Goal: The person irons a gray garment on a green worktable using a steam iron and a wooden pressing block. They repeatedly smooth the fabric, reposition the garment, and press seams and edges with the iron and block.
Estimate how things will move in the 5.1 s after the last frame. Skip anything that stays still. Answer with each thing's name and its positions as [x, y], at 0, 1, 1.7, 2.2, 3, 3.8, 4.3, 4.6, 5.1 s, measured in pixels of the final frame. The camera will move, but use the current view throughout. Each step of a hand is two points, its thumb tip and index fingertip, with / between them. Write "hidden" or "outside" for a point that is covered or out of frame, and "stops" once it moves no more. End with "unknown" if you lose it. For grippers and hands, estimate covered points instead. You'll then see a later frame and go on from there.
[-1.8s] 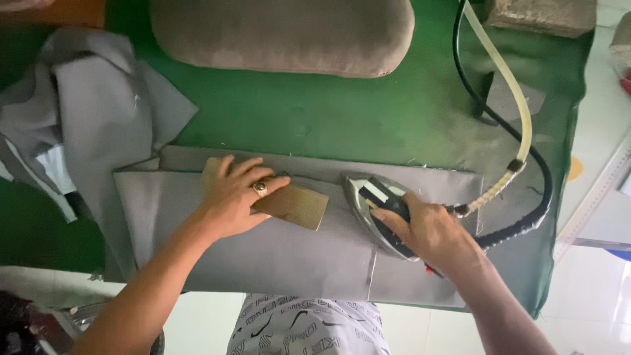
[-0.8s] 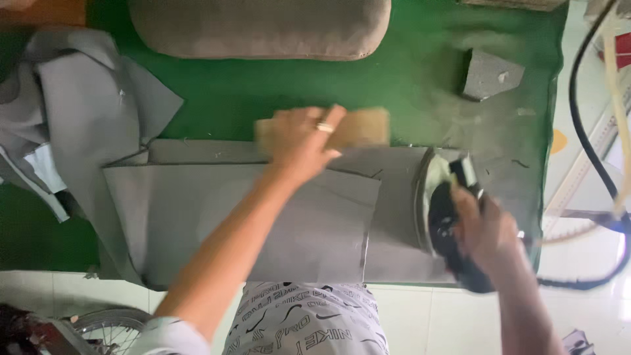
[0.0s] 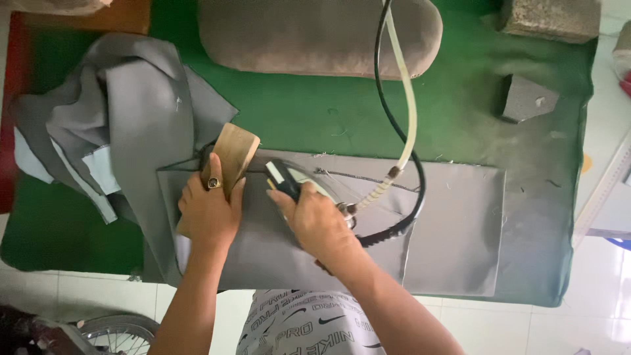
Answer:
steam iron with black handle: [308, 200] [308, 192] [416, 243] [478, 237] [504, 207] [511, 203] stops
wooden pressing block: [219, 179] [218, 179] [307, 190] [381, 208] [367, 177] [319, 227] [247, 145] [236, 88] [236, 88]
left hand: [243, 181]/[212, 156] [243, 184]/[210, 156] [306, 207]/[333, 176] [379, 226]/[409, 197] [370, 195]/[391, 158] [330, 243]/[343, 218] [264, 155]/[256, 118] [296, 166]/[296, 169] [312, 192]/[309, 185]
right hand: [274, 195]/[304, 204] [274, 186]/[304, 199] [416, 224]/[429, 242] [510, 199]/[497, 229] [539, 167]/[524, 193] [532, 199]/[558, 188] [420, 218]/[424, 223] [411, 216]/[420, 222] [405, 232]/[415, 248]

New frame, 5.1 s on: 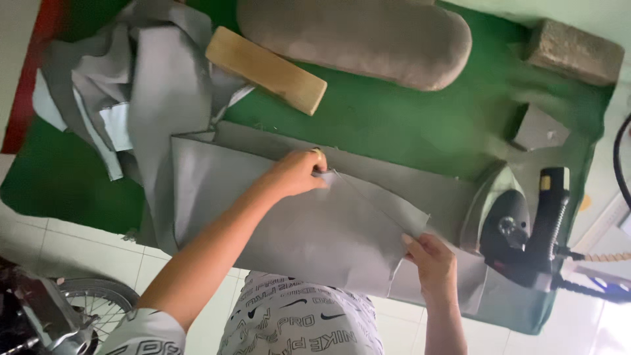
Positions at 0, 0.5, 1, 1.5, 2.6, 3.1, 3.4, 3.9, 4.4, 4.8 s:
steam iron with black handle: [516, 229] [516, 229] [516, 229] [516, 229] [516, 229] [516, 229] [516, 229] [516, 229] [489, 233] [349, 217]
gray garment: [291, 212] [305, 209] [313, 200] [306, 194] [295, 190] stops
left hand: [322, 183]/[320, 176] [338, 150]/[327, 154] [278, 177]/[276, 161] [198, 141]/[187, 142] [307, 180]/[308, 143] [370, 168]/[372, 130] [354, 192]/[357, 151] [243, 197]/[233, 160] [303, 238]/[288, 198] [257, 214]/[240, 183]
right hand: [406, 238]/[413, 255] [427, 216]/[429, 214] [386, 221]/[417, 201] [367, 234]/[401, 206] [369, 202]/[403, 171] [366, 206]/[404, 176] [363, 222]/[403, 192] [385, 235]/[421, 203] [488, 202]/[510, 209] [318, 216]/[352, 215]

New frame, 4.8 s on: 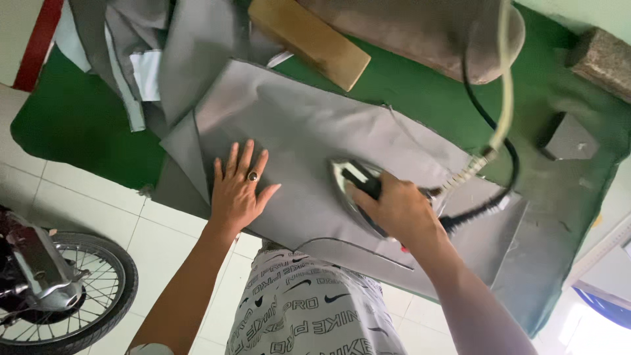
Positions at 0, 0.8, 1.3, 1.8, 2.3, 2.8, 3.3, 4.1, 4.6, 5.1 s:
steam iron with black handle: [373, 200] [393, 261] [433, 256] [442, 220] [395, 234] [444, 248] [418, 211] [385, 231] [313, 225] [351, 248]
left hand: [278, 186]/[266, 151] [267, 178]/[256, 146] [294, 166]/[285, 145] [325, 171]/[321, 135] [324, 169]/[323, 134] [323, 168]/[320, 135] [351, 159]/[349, 126] [330, 183]/[329, 147] [279, 165]/[273, 136] [281, 166]/[272, 134]
right hand: [348, 193]/[379, 198] [365, 290]/[398, 279] [431, 242]/[443, 259] [446, 186]/[456, 215] [380, 231]/[403, 240] [468, 217]/[467, 243] [426, 179]/[434, 199] [363, 236]/[387, 238] [277, 248]/[306, 236] [318, 262]/[345, 258]

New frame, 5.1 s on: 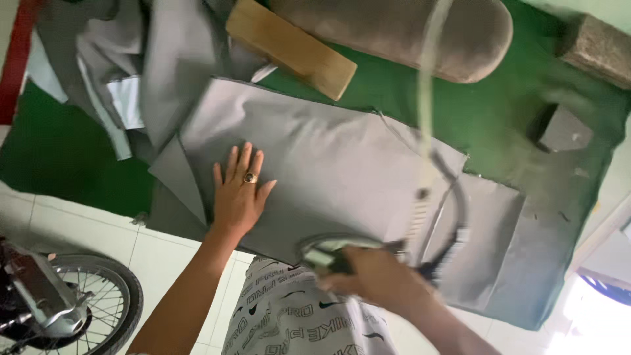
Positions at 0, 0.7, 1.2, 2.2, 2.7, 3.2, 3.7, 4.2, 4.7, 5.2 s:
steam iron with black handle: [350, 261] [300, 176] [240, 227] [318, 263] [402, 257] [441, 262] [465, 237] [455, 233] [500, 246] [534, 181]
wooden pressing block: [291, 49] [291, 49] [291, 49] [291, 49] [291, 49] [291, 49] [277, 53] [398, 225] [438, 225] [435, 230]
gray garment: [311, 177] [311, 177] [305, 193] [315, 186] stops
left hand: [272, 182]/[261, 151] [248, 171]/[227, 142] [153, 176]/[187, 150] [261, 208]/[246, 174] [269, 206]/[253, 172] [294, 135]/[315, 96] [275, 69]/[303, 47] [427, 216]/[392, 181] [459, 218]/[461, 187] [460, 226]/[462, 196]
right hand: [318, 282]/[345, 273] [255, 166]/[299, 165] [193, 252]/[233, 234] [280, 294]/[313, 276] [388, 270]/[415, 265] [450, 244]/[462, 267] [471, 212]/[482, 238] [466, 211]/[473, 215] [548, 223]/[520, 246] [596, 152]/[564, 172]

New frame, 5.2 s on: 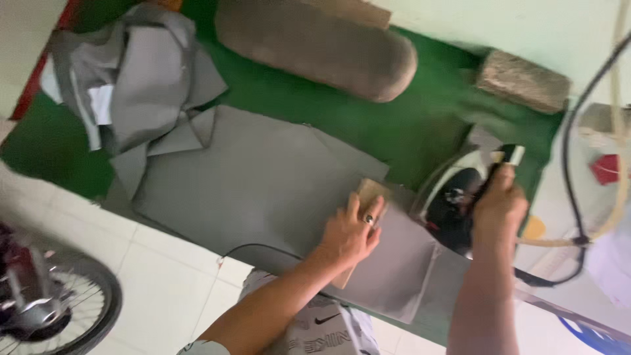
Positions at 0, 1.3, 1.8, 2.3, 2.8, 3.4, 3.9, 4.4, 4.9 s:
steam iron with black handle: [463, 197] [466, 198] [466, 198] [466, 198] [466, 198] [466, 198] [466, 198] [425, 224] [231, 212]
wooden pressing block: [355, 232] [257, 97] [286, 82] stops
gray garment: [256, 187] [266, 190] [263, 185] [272, 185] [268, 231] [269, 214] [266, 206] stops
left hand: [379, 230]/[379, 199] [258, 95]/[283, 91] [240, 202]/[242, 192] [191, 229]/[195, 218] [157, 255]/[166, 251] [282, 227]/[289, 192] [271, 211]/[271, 176] [264, 207]/[265, 175] [192, 176]/[182, 150]
right hand: [507, 167]/[488, 188] [365, 245]/[361, 251] [371, 209]/[370, 218] [360, 217]/[360, 224] [339, 307]/[336, 324] [374, 285]/[374, 288] [400, 254]/[443, 244] [424, 199]/[424, 193] [190, 218]/[233, 216]

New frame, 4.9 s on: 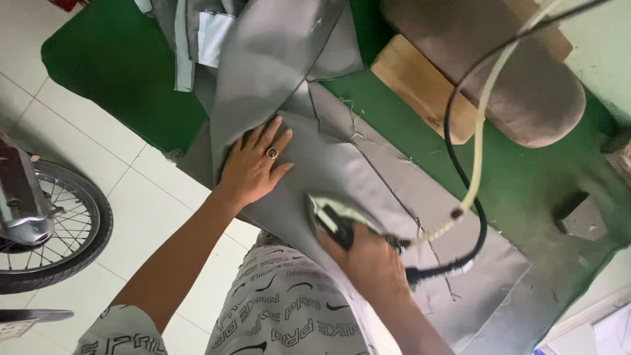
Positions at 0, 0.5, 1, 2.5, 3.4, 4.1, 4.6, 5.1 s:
steam iron with black handle: [353, 232] [359, 164] [380, 174] [319, 229] [415, 257] [388, 194] [430, 269] [443, 279]
wooden pressing block: [424, 89] [424, 89] [424, 89] [424, 89] [424, 89] [424, 89] [427, 90] [393, 152]
left hand: [290, 164]/[289, 132] [298, 144]/[307, 127] [320, 181]/[307, 150] [278, 186]/[271, 155] [351, 181]/[357, 149] [345, 148]/[343, 123] [431, 110]/[472, 99] [406, 181]/[442, 154]
right hand: [319, 234]/[350, 235] [341, 161]/[372, 158] [364, 181]/[393, 171] [287, 240]/[315, 234] [406, 256]/[428, 260] [372, 178]/[393, 186] [422, 264]/[440, 284] [446, 261]/[453, 284]

